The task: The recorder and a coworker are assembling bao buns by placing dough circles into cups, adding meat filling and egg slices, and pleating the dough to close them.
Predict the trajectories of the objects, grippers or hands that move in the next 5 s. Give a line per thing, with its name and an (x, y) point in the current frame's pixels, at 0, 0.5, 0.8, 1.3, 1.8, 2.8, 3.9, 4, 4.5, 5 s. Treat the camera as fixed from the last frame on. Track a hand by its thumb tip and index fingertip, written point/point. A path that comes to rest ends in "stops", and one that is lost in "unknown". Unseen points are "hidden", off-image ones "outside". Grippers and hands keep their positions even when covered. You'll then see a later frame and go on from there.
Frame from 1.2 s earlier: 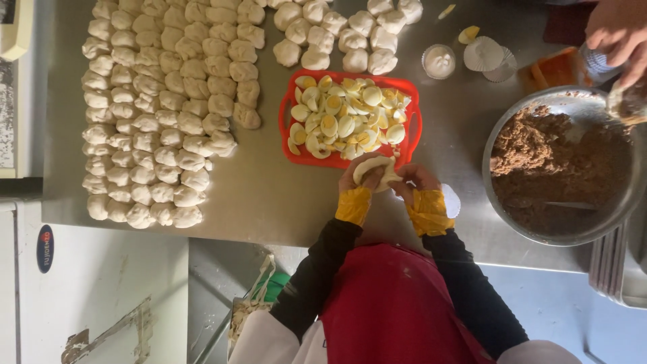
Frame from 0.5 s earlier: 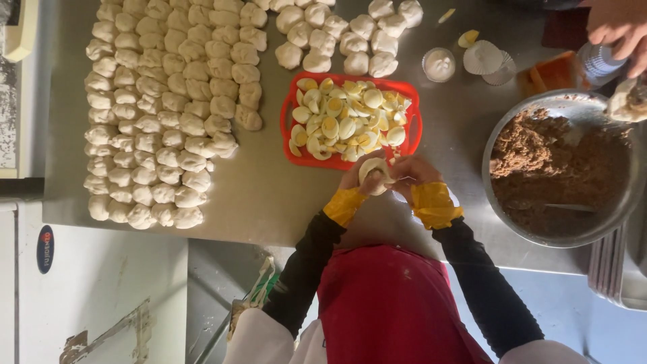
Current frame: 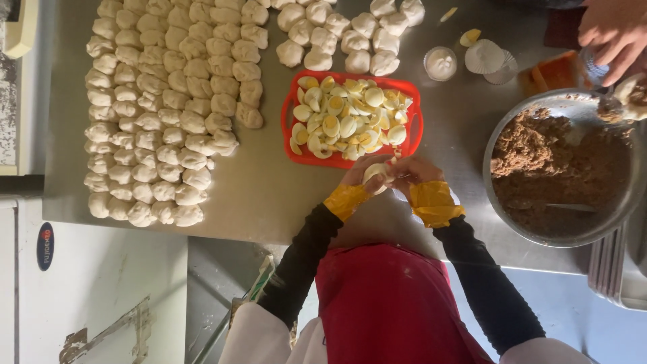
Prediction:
filled dough bun: (377, 178) (380, 168) (378, 169) (384, 172) (381, 176) (379, 176) (383, 202) (377, 219) (411, 225) (442, 209)
left hand: (382, 178)/(388, 160) (363, 168)/(380, 156) (355, 155)/(376, 153) (367, 155)/(380, 160) (376, 153)/(380, 163) (361, 144)/(390, 165) (366, 174)/(387, 184) (361, 188)/(386, 202) (365, 209)/(377, 209) (349, 197)/(366, 197)
right hand: (389, 181)/(391, 169) (391, 179)/(400, 161) (385, 183)/(393, 172) (391, 181)/(400, 168) (391, 184)/(389, 175) (388, 181)/(386, 169) (393, 211)/(389, 192) (392, 231)/(385, 212) (419, 235)/(417, 216) (446, 219)/(453, 204)

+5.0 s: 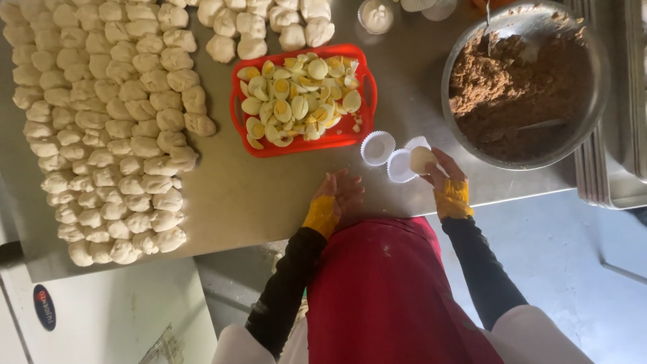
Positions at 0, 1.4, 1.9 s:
filled dough bun: (423, 160) (442, 165) (476, 160)
white fluted paper cup: (419, 152) (444, 155) (499, 159)
left hand: (328, 176)/(346, 172) (399, 173)/(399, 154) (466, 158)/(460, 147)
right hand: (429, 169)/(432, 152) (446, 174)/(459, 153) (480, 184)/(516, 142)

